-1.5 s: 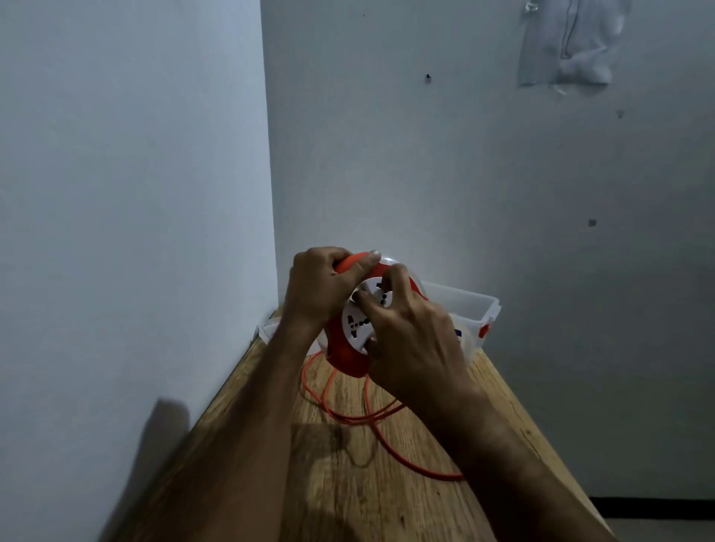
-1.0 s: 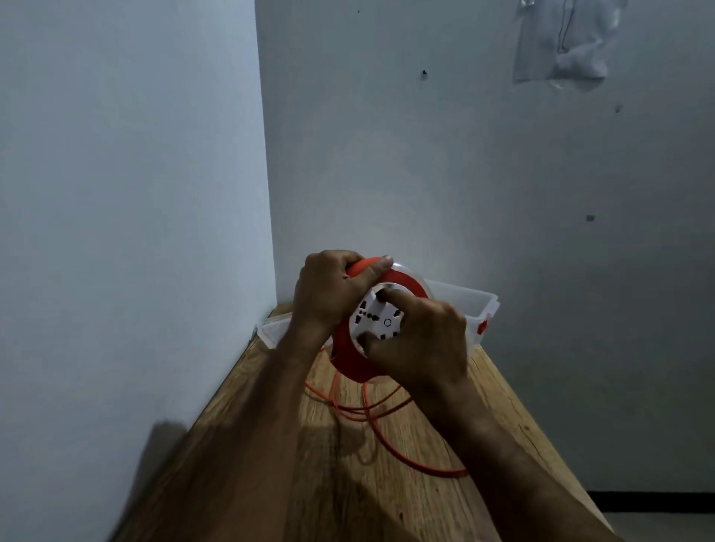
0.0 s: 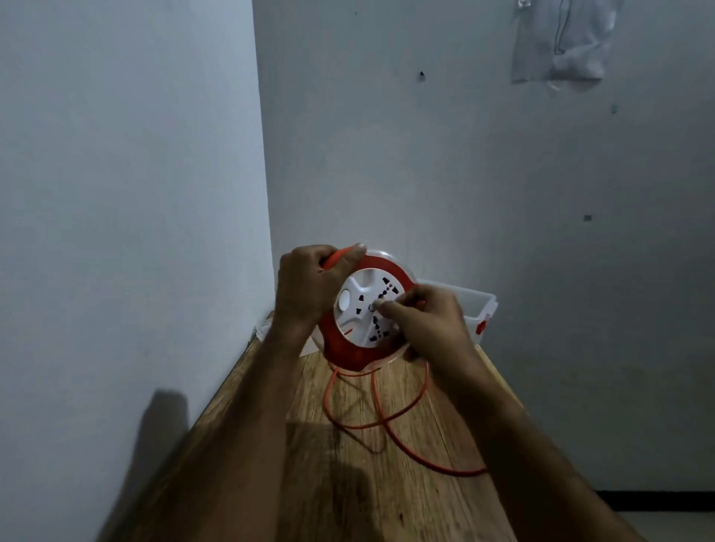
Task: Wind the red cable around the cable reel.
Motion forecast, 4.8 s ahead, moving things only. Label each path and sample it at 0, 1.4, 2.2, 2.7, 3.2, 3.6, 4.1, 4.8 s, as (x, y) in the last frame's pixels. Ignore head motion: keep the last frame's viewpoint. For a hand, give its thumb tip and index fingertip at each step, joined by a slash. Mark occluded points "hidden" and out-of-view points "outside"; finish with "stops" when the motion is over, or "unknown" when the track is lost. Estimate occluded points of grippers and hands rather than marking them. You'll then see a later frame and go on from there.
red and white cable reel with red cord: (368, 310) (389, 325) (370, 312) (380, 318) (393, 323) (372, 308) (370, 304) (352, 286)
left hand: (359, 242)/(349, 258) (409, 267)/(384, 269) (368, 246)/(357, 261) (394, 257)/(374, 266) (410, 264)/(384, 268) (361, 244)/(350, 254) (348, 239)/(345, 251) (322, 224)/(320, 247)
right hand: (380, 299)/(389, 304) (383, 304)/(399, 319) (362, 316)/(378, 283) (357, 330)/(386, 297) (400, 298)/(408, 327) (444, 273)/(438, 282) (428, 310)/(430, 292) (450, 297)/(461, 296)

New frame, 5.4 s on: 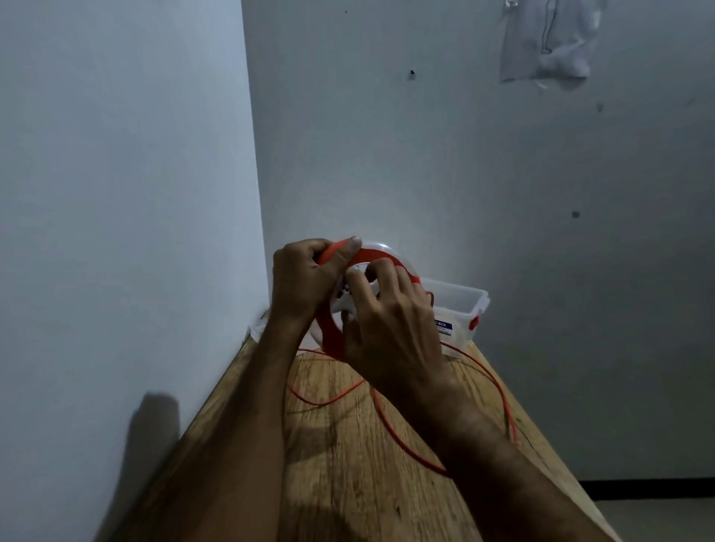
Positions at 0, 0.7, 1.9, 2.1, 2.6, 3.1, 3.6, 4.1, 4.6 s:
red and white cable reel with red cord: (364, 300) (371, 302) (371, 301) (369, 299) (384, 306) (390, 313) (349, 306) (352, 326) (361, 326)
left hand: (353, 237)/(345, 249) (364, 240)/(350, 245) (361, 242)/(346, 251) (358, 239)/(344, 247) (379, 246)/(360, 252) (404, 262)/(377, 257) (352, 240)/(345, 252) (383, 270)/(361, 269) (386, 267)/(363, 274)
right hand: (335, 308)/(355, 281) (327, 307)/(356, 276) (353, 296)/(374, 246) (339, 310)/(366, 256) (361, 297)/(398, 272) (394, 291)/(382, 316) (347, 319)/(348, 293) (340, 366)/(339, 327) (335, 333)/(364, 297)

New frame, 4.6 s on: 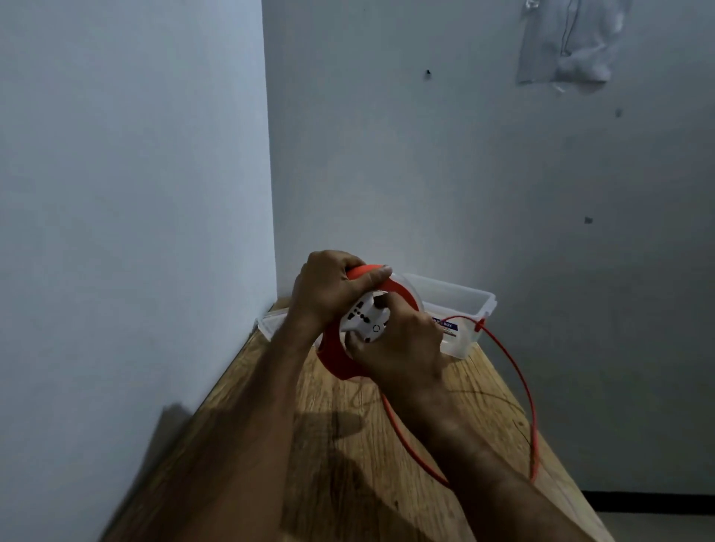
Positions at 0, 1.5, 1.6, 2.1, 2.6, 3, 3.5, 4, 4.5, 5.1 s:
red and white cable reel with red cord: (368, 322) (361, 319) (364, 324) (371, 319) (379, 315) (385, 318) (371, 307) (356, 315) (363, 327) (370, 312)
left hand: (395, 264)/(372, 271) (376, 263)/(362, 262) (384, 267)/(368, 263) (393, 258)/(372, 262) (394, 253)/(374, 260) (404, 263)/(381, 261) (372, 245)/(361, 252) (366, 253)/(357, 262) (392, 266)/(374, 270) (399, 251)/(381, 262)
right hand: (342, 327)/(372, 294) (360, 368)/(345, 333) (358, 371)/(345, 333) (360, 342)/(363, 302) (352, 316)/(385, 284) (373, 306)/(406, 304) (374, 289)/(395, 288) (361, 359)/(340, 334) (370, 373)/(349, 343) (375, 344)/(356, 325)

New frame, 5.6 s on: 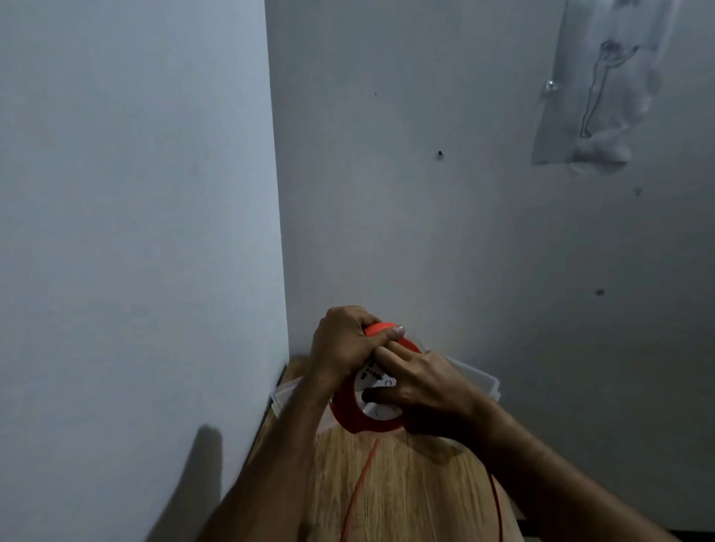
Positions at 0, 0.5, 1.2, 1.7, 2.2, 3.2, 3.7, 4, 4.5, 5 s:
red and white cable reel with red cord: (377, 381) (372, 346) (386, 347) (390, 345) (374, 351) (372, 329) (362, 318) (369, 316) (387, 327) (391, 343)
left hand: (404, 324)/(387, 329) (397, 284)/(380, 290) (405, 273)/(395, 291) (408, 295)/(390, 304) (380, 297)/(366, 312) (365, 269)/(361, 286) (346, 266)/(345, 283) (357, 263)/(353, 280) (381, 275)/(373, 288) (412, 301)/(388, 293)
right hand: (389, 419)/(361, 388) (372, 391)/(353, 355) (386, 393)/(372, 345) (400, 364)/(385, 334) (432, 344)/(416, 337) (430, 369)/(417, 370) (448, 341)/(438, 341) (450, 331)/(451, 314) (359, 337)/(398, 304) (361, 352)/(400, 317)

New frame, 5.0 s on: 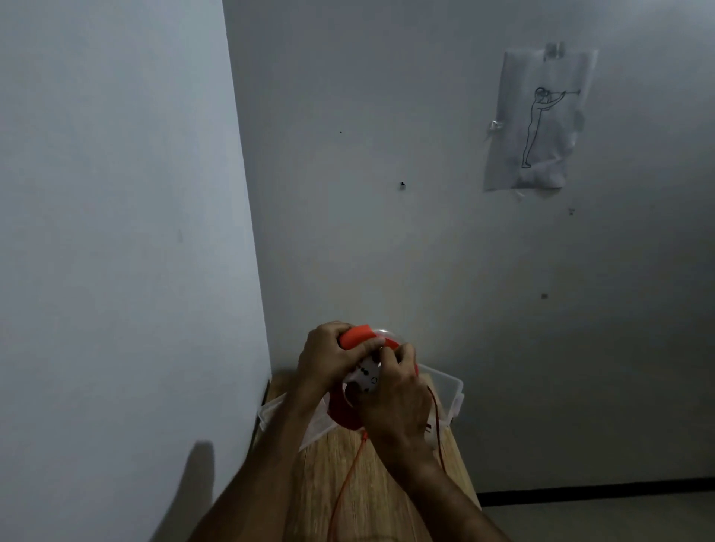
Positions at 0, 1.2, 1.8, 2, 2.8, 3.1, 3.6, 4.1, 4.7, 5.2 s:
red and white cable reel with red cord: (368, 377) (365, 388) (359, 394) (362, 387) (368, 382) (363, 378) (363, 390) (367, 390) (367, 398) (369, 406)
left hand: (384, 341)/(363, 329) (367, 342)/(354, 348) (369, 350)/(356, 351) (366, 342)/(353, 349) (362, 342)/(348, 349) (360, 336)/(346, 344) (369, 347)/(354, 348) (367, 347)/(354, 353) (366, 353)/(351, 362) (370, 363)/(355, 363)
right hand: (343, 386)/(374, 352) (357, 420)/(351, 383) (357, 431)/(340, 391) (347, 409)/(349, 368) (362, 364)/(375, 379) (359, 421)/(338, 390) (361, 434)/(344, 396) (347, 404)/(356, 371) (346, 390)/(379, 371) (368, 390)/(378, 400)

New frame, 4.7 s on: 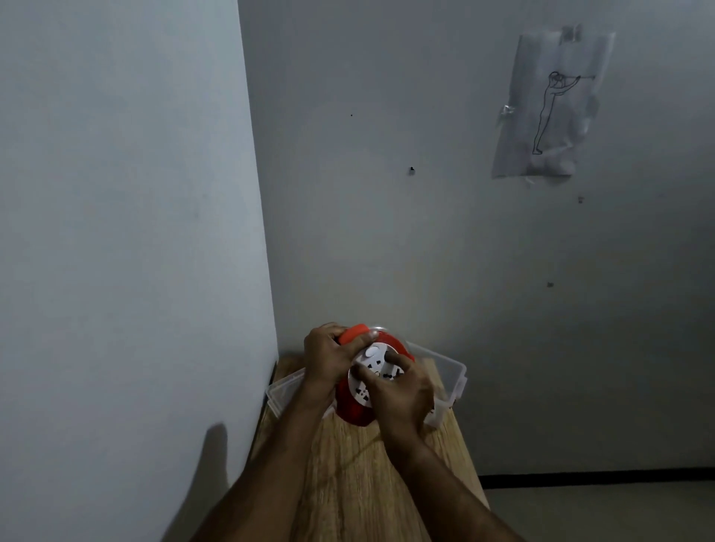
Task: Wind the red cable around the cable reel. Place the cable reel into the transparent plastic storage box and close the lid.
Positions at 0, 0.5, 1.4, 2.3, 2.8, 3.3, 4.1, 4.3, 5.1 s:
red and white cable reel with red cord: (374, 374) (377, 382) (369, 395) (373, 389) (371, 387) (364, 393) (320, 481) (298, 512) outside
left hand: (374, 332)/(359, 340) (378, 341)/(363, 341) (382, 355)/(368, 356) (374, 348)/(363, 357) (363, 345)/(352, 352) (344, 356)/(342, 365) (290, 446)/(283, 446) (265, 489)/(260, 489) outside/(238, 536)
right hand: (354, 366)/(387, 349) (375, 366)/(385, 377) (382, 417)/(358, 398) (364, 404)/(368, 367) (351, 384)/(376, 358) (413, 369)/(413, 372) (343, 448)/(339, 441) (321, 473)/(316, 469) (293, 511)/(295, 504)

